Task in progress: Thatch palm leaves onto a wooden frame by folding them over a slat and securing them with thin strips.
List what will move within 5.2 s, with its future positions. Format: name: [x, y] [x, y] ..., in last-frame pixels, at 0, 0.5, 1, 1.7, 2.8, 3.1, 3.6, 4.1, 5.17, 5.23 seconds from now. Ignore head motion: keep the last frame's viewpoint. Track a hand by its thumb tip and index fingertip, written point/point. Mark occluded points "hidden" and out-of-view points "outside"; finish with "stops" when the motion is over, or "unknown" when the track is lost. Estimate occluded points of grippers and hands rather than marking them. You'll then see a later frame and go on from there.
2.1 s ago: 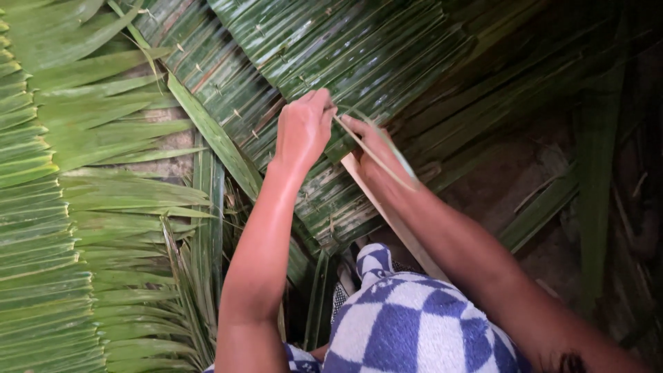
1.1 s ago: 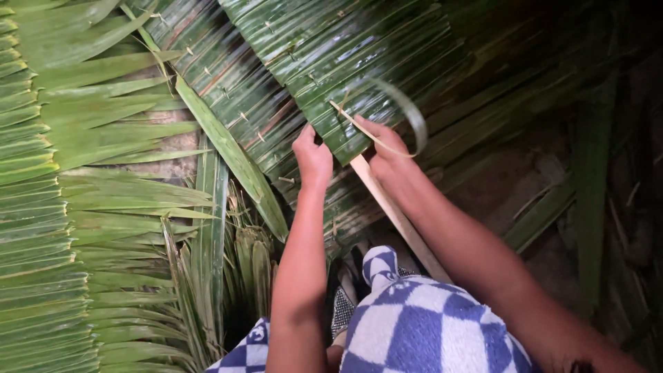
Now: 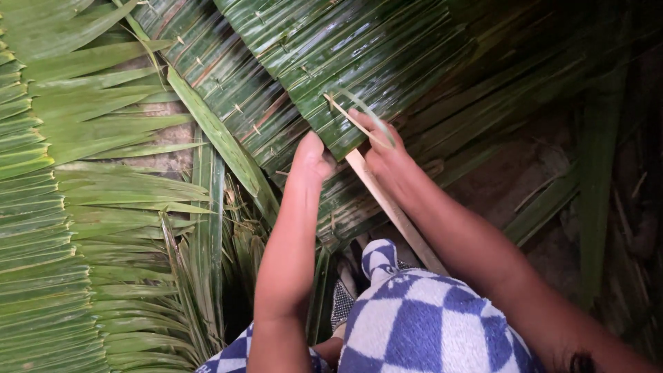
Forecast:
thin pale green binding strip: [375, 126] [377, 125] [391, 120] [376, 121] [324, 95] [320, 78] [318, 87] [316, 135] [296, 38] [296, 38]
palm thatch panel on wooden slat: [337, 54] [336, 54] [339, 54] [339, 50] [325, 39] [325, 36] [338, 39] [337, 43] [342, 33] [342, 27]
left hand: [328, 129]/[330, 120] [332, 130]/[334, 127] [334, 141]/[337, 126] [344, 144]/[309, 126] [298, 76]/[296, 77] [310, 55]/[304, 61] [356, 134]/[350, 139] [341, 163]/[353, 169] [353, 134]/[364, 140] [350, 134]/[354, 132]
right hand: [346, 108]/[349, 113] [341, 107]/[349, 113] [337, 102]/[354, 106] [345, 116]/[352, 122] [351, 119]/[363, 121] [349, 117]/[361, 118] [350, 118]/[354, 121] [351, 115]/[361, 119] [357, 124]/[354, 141] [358, 125]/[357, 145]

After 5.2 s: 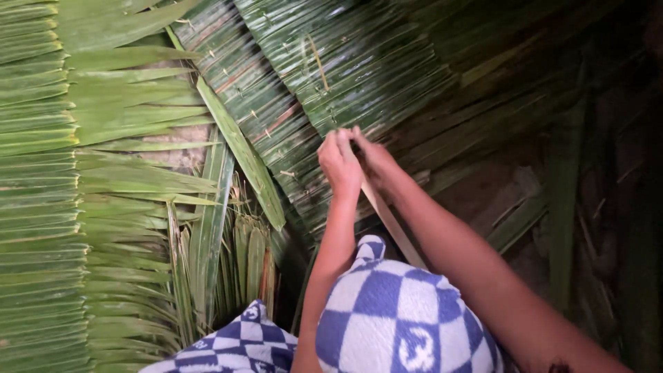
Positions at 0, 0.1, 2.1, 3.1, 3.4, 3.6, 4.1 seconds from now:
palm thatch panel on wooden slat: [342, 57] [343, 53] [312, 39] stops
long green palm leaf: hidden hidden outside outside [249, 348] [248, 341] [249, 323]
palm leaf with orange midrib: hidden hidden hidden hidden [266, 290] [291, 321] [187, 341]
left hand: [345, 132]/[354, 139] [343, 132]/[346, 134] [262, 333]/[265, 323] outside/[226, 359] [280, 303]/[263, 297] [255, 310]/[254, 302] [179, 359]/[179, 355]
right hand: [350, 131]/[347, 149] [350, 133]/[349, 153] [256, 266]/[247, 248] [152, 364]/[154, 362] [203, 312]/[200, 302] [202, 309]/[205, 297] [226, 303]/[235, 281]

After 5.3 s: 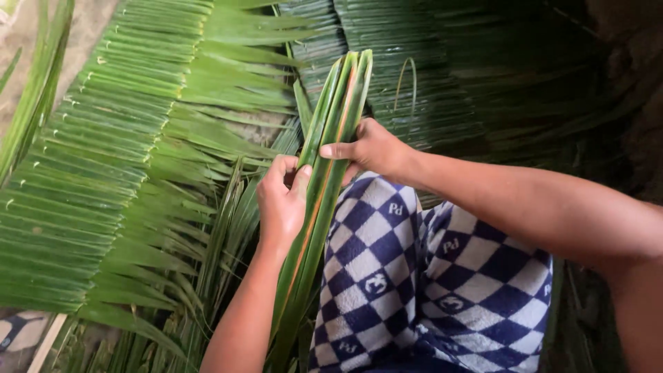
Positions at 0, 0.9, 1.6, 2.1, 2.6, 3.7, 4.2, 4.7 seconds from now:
long green palm leaf: [337, 166] [347, 145] [401, 203] [392, 196] [389, 190] [398, 183] [415, 193] [427, 185]
palm leaf with orange midrib: [319, 171] [327, 156] [392, 206] [385, 195] [381, 192] [392, 185] [408, 198] [425, 191]
left hand: [308, 170]/[305, 169] [347, 178]/[325, 167] [381, 209]/[366, 200] [373, 193]/[357, 186] [374, 190]/[356, 185] [395, 184]/[369, 178] [378, 190]/[370, 190] [381, 183]/[374, 183]
right hand: [321, 155]/[324, 149] [347, 107]/[353, 104] [438, 185]/[439, 195] [426, 176]/[430, 187] [399, 179]/[397, 191] [387, 173]/[382, 183] [405, 185]/[397, 203] [428, 205]/[430, 209]

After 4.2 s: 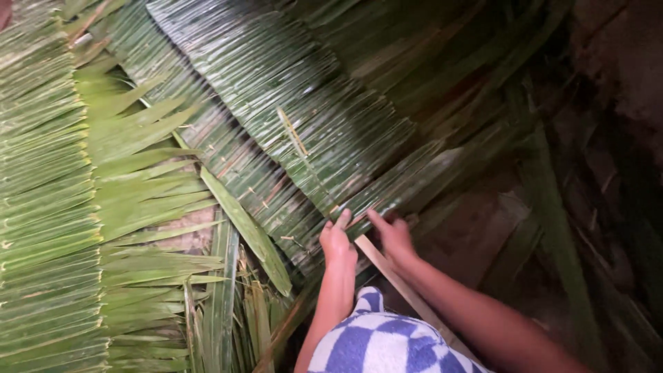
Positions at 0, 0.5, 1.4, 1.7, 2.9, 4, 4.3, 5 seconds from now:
long green palm leaf: [383, 197] [393, 181] [386, 174] [382, 178] [378, 180] [381, 183] [381, 182] [373, 167]
palm leaf with orange midrib: [378, 207] [394, 188] [389, 183] [386, 185] [382, 189] [385, 192] [385, 191] [377, 174]
left hand: [344, 211]/[338, 212] [342, 205]/[337, 206] [347, 202]/[342, 203] [347, 204]/[336, 209] [340, 227]/[342, 235] [335, 223]/[341, 234] [329, 219]/[335, 226] [327, 211]/[334, 217]
right hand: [360, 209]/[367, 221] [405, 201]/[410, 202] [365, 205]/[366, 213] [352, 204]/[355, 207] [344, 199]/[350, 204] [346, 200]/[357, 198] [344, 195]/[354, 196] [339, 186]/[347, 185]

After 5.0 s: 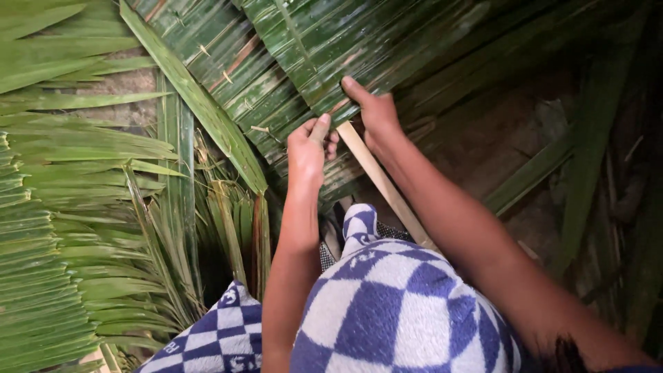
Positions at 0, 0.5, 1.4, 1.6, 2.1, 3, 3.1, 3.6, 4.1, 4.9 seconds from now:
thin pale green binding strip: [292, 29] [292, 29] [292, 29] [292, 29] outside [355, 119] [362, 122] [384, 119] [410, 89] [392, 68]
palm thatch panel on wooden slat: [337, 31] [337, 31] outside outside outside outside stops
long green palm leaf: [394, 57] [383, 51] [389, 53] [396, 48] [404, 52] [403, 52] [404, 51] [406, 50] [412, 43] [410, 46]
palm leaf with orange midrib: [398, 68] [388, 61] [395, 60] [401, 55] [406, 61] [409, 59] [410, 58] [412, 57] stops
left hand: [324, 117]/[332, 126] [322, 114]/[329, 124] [321, 88]/[316, 82] [327, 83]/[313, 80] [296, 9]/[289, 3] [324, 74]/[319, 73] [328, 73]/[324, 72] [329, 64]/[327, 68] [334, 72]/[327, 69] [325, 106]/[326, 86]
right hand: [342, 81]/[352, 81] [338, 75]/[347, 85] [342, 78]/[348, 81] [342, 77]/[347, 79] [343, 72]/[348, 79] [347, 73]/[351, 80] [346, 73]/[352, 80] [347, 74]/[350, 86] [345, 74]/[344, 73] [348, 64]/[347, 75]

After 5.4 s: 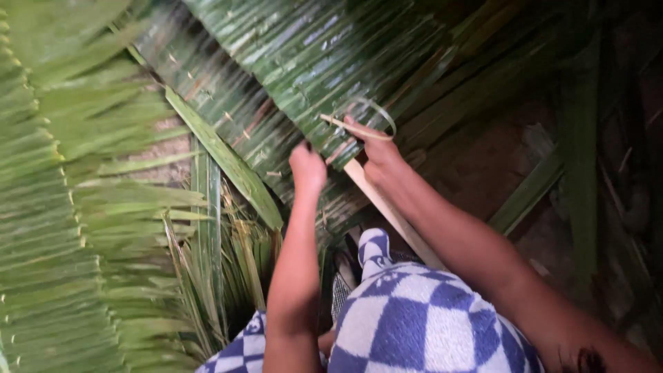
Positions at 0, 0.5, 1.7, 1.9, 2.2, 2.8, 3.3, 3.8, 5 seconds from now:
thin pale green binding strip: [381, 119] [362, 132] [354, 138] [358, 138] [357, 137] [357, 141] [359, 138] [343, 152] [313, 139]
palm thatch panel on wooden slat: [321, 57] [325, 61] [329, 68] [328, 67] [329, 69] [329, 72] [331, 67] [328, 63] [316, 52]
long green palm leaf: [394, 98] [397, 101] [398, 100] [400, 98] [398, 99] [399, 101] [404, 99] [407, 100] [400, 107]
palm leaf with orange midrib: [399, 104] [402, 106] [402, 106] [403, 104] [403, 104] [402, 106] [408, 105] [413, 105] [405, 114]
left hand: [315, 151]/[322, 148] [324, 142]/[332, 145] [331, 141]/[337, 145] [334, 144]/[339, 148] [336, 145]/[341, 150] [335, 150]/[343, 153] [306, 146]/[320, 141] [335, 149]/[325, 139] [298, 114]/[303, 111]
right hand: [341, 117]/[342, 126] [341, 123]/[346, 123] [342, 122]/[349, 124] [347, 125]/[352, 128] [342, 130]/[350, 130] [343, 133]/[351, 132] [345, 130]/[353, 129] [344, 131]/[353, 132] [351, 130]/[359, 133]

